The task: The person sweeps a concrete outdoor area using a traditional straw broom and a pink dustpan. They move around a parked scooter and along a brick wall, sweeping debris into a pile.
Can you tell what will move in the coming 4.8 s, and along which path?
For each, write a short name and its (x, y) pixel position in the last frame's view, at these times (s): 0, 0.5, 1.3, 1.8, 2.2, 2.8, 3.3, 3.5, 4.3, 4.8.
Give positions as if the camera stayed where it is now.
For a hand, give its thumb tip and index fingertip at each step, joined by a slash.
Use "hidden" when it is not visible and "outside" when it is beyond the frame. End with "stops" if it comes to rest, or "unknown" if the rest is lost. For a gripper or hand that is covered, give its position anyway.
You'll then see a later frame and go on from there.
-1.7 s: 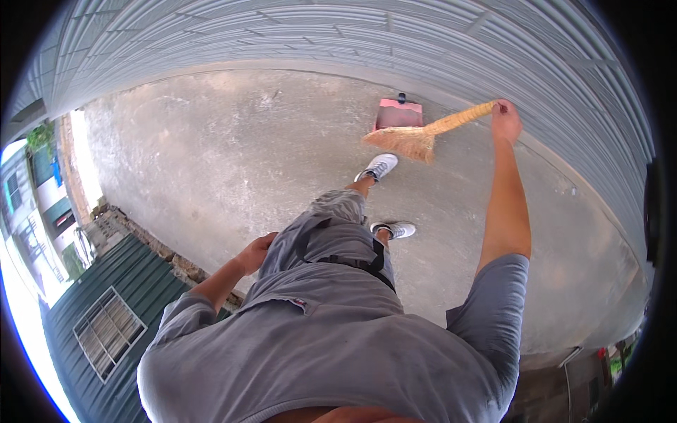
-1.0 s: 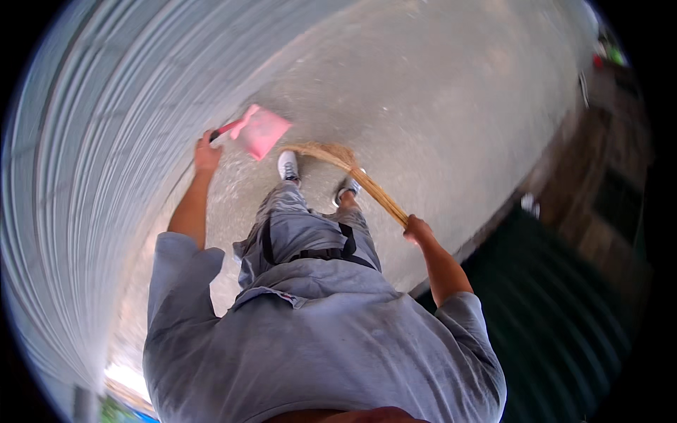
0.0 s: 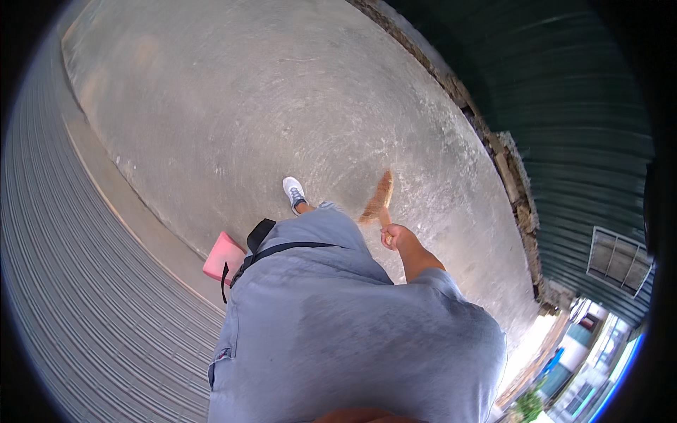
straw broom: (383, 208) (391, 203) (336, 76) (334, 50) (332, 32) outside outside outside outside outside
pink dustpan with long handle: (224, 259) (210, 218) (214, 140) (189, 120) (194, 104) (197, 90) (167, 62) (151, 64) (141, 41) (121, 22)
left hand: (225, 322)/(226, 322) (186, 262)/(190, 262) (160, 122)/(163, 130) (142, 104)/(145, 107) (135, 74)/(140, 74) (153, 50)/(154, 52) (126, 27)/(128, 29) (123, 24)/(125, 26) (111, 9)/(111, 12) outside
right hand: (380, 231)/(383, 230) (393, 212)/(394, 210) (347, 97)/(346, 97) (358, 50)/(359, 55) (333, 15)/(330, 15) outside outside outside outside outside

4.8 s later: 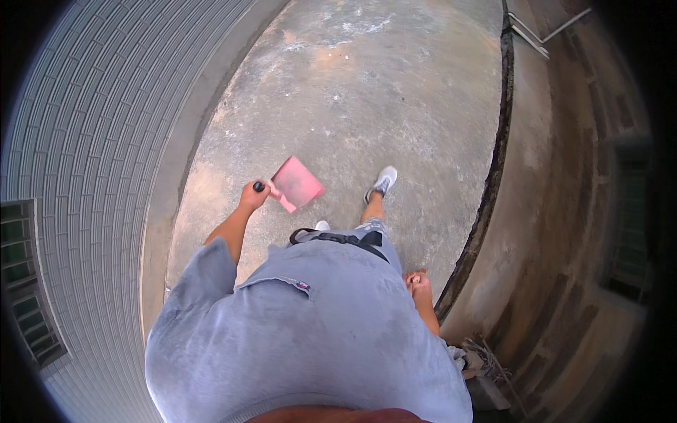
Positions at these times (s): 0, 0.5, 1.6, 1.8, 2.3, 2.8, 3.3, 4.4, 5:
straw broom: (418, 232) (431, 139) (405, 84) (411, 98) (390, 59) (344, 17) outside outside outside
pink dustpan with long handle: (295, 184) (343, 94) (331, 82) (310, 78) (266, 89) (264, 69) (279, 31) outside outside
left hand: (269, 189)/(266, 191) (329, 111)/(327, 107) (335, 94)/(334, 89) (313, 93)/(311, 89) (265, 106)/(262, 102) (253, 85)/(250, 83) (261, 40)/(259, 40) outside outside
right hand: (416, 275)/(416, 276) (433, 164)/(434, 165) (440, 114)/(439, 112) (443, 114)/(442, 116) (415, 63)/(414, 64) (361, 29)/(361, 31) outside/(375, 2) outside outside

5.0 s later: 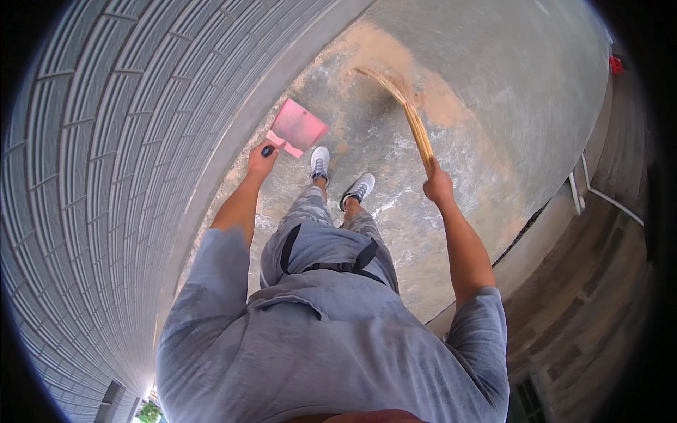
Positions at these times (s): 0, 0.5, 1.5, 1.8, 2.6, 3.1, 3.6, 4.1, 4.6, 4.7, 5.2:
straw broom: (410, 110) (362, 83) (486, 206) (477, 211) outside outside outside hidden hidden hidden outside
pink dustpan with long handle: (296, 128) (298, 105) (348, 75) (381, 61) outside outside outside outside outside outside outside
left hand: (278, 152)/(275, 147) (291, 125)/(289, 121) (315, 71)/(311, 71) (347, 51)/(345, 50) outside outside outside outside outside outside outside
right hand: (432, 182)/(434, 159) (382, 143)/(385, 123) (483, 213)/(476, 216) (492, 205)/(489, 207) (545, 36)/(543, 35) outside (568, 11)/(560, 4) unknown

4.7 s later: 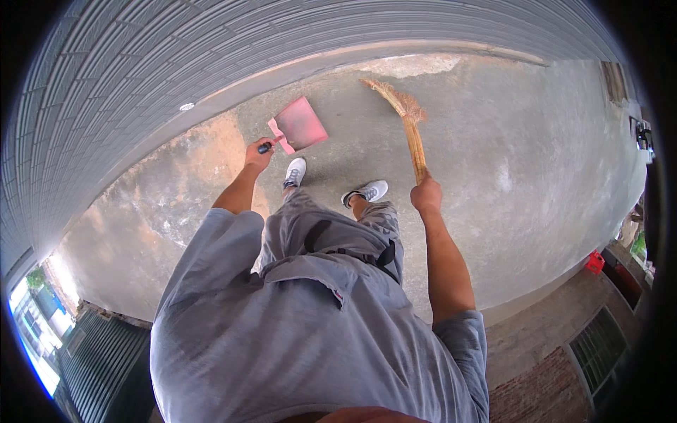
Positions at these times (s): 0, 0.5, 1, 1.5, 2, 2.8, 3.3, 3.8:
straw broom: (409, 123) (315, 144) (329, 120) (401, 216) (384, 315) (460, 297) (526, 285) (535, 274)
pink dustpan with long handle: (298, 125) (275, 124) (271, 124) (301, 143) (343, 165) (513, 161) (557, 165) (577, 159)
left hand: (272, 149)/(272, 144) (263, 142)/(264, 137) (264, 144)/(263, 139) (266, 143)/(265, 143) (325, 125)/(317, 123) (503, 135)/(503, 134) (558, 137)/(558, 136) (579, 148)/(579, 145)
right hand: (421, 187)/(427, 169) (342, 212)/(348, 196) (350, 190)/(355, 175) (364, 279)/(371, 275) (362, 312)/(360, 317) (455, 308)/(455, 309) (518, 285)/(519, 283) (541, 278)/(544, 277)

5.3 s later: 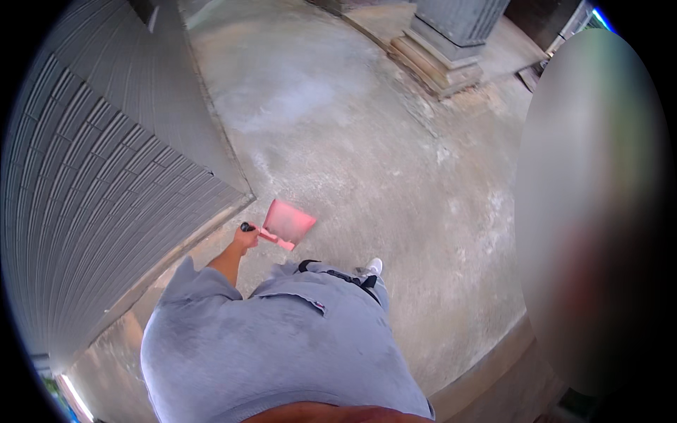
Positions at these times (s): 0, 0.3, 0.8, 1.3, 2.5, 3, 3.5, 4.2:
straw broom: hidden hidden (446, 248) (410, 179) (491, 328) (461, 305) (512, 286) (552, 256)
pink dustpan with long handle: (287, 224) (279, 238) (280, 238) (306, 173) (438, 156) (499, 148) (526, 141) (516, 135)
left hand: (261, 230)/(259, 230) (259, 246)/(257, 245) (257, 243)/(252, 240) (283, 175)/(281, 173) (414, 115)/(413, 113) (486, 116)/(486, 115) (513, 119)/(513, 117) (509, 117)/(506, 112)
right hand: (396, 356)/(392, 356) (442, 313)/(439, 313) (458, 253)/(457, 254) (420, 208)/(421, 210) (475, 325)/(475, 325) (471, 312)/(465, 316) (507, 290)/(504, 293) (561, 264)/(561, 264)

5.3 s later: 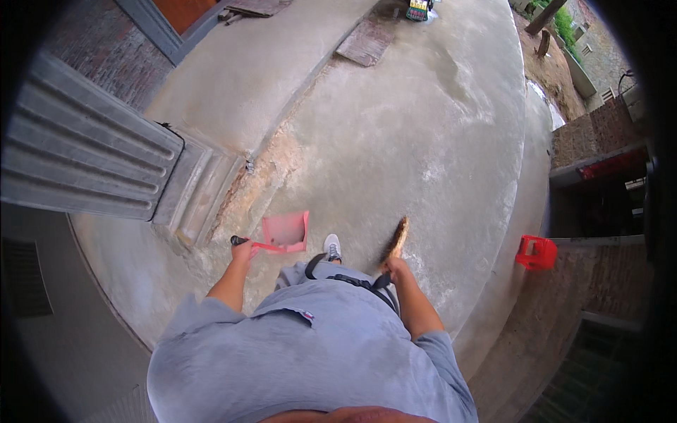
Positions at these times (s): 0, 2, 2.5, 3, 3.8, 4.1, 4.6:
straw broom: (397, 247) (493, 246) (497, 144) (452, 60) (523, 111) (533, 119) (496, 54)
pink dustpan with long handle: (285, 232) (413, 119) (418, 91) (420, 86) (446, 56) (451, 43) (453, 30)
left hand: (254, 244)/(250, 240) (382, 107)/(380, 107) (397, 86)/(394, 86) (398, 80)/(395, 81) (432, 47)/(430, 48) (438, 36)/(436, 36) (439, 23)/(437, 23)
right hand: (387, 263)/(388, 262) (490, 246)/(487, 248) (485, 149)/(486, 148) (459, 78)/(459, 79) (523, 119)/(523, 119) (525, 119)/(526, 118) (491, 57)/(492, 58)

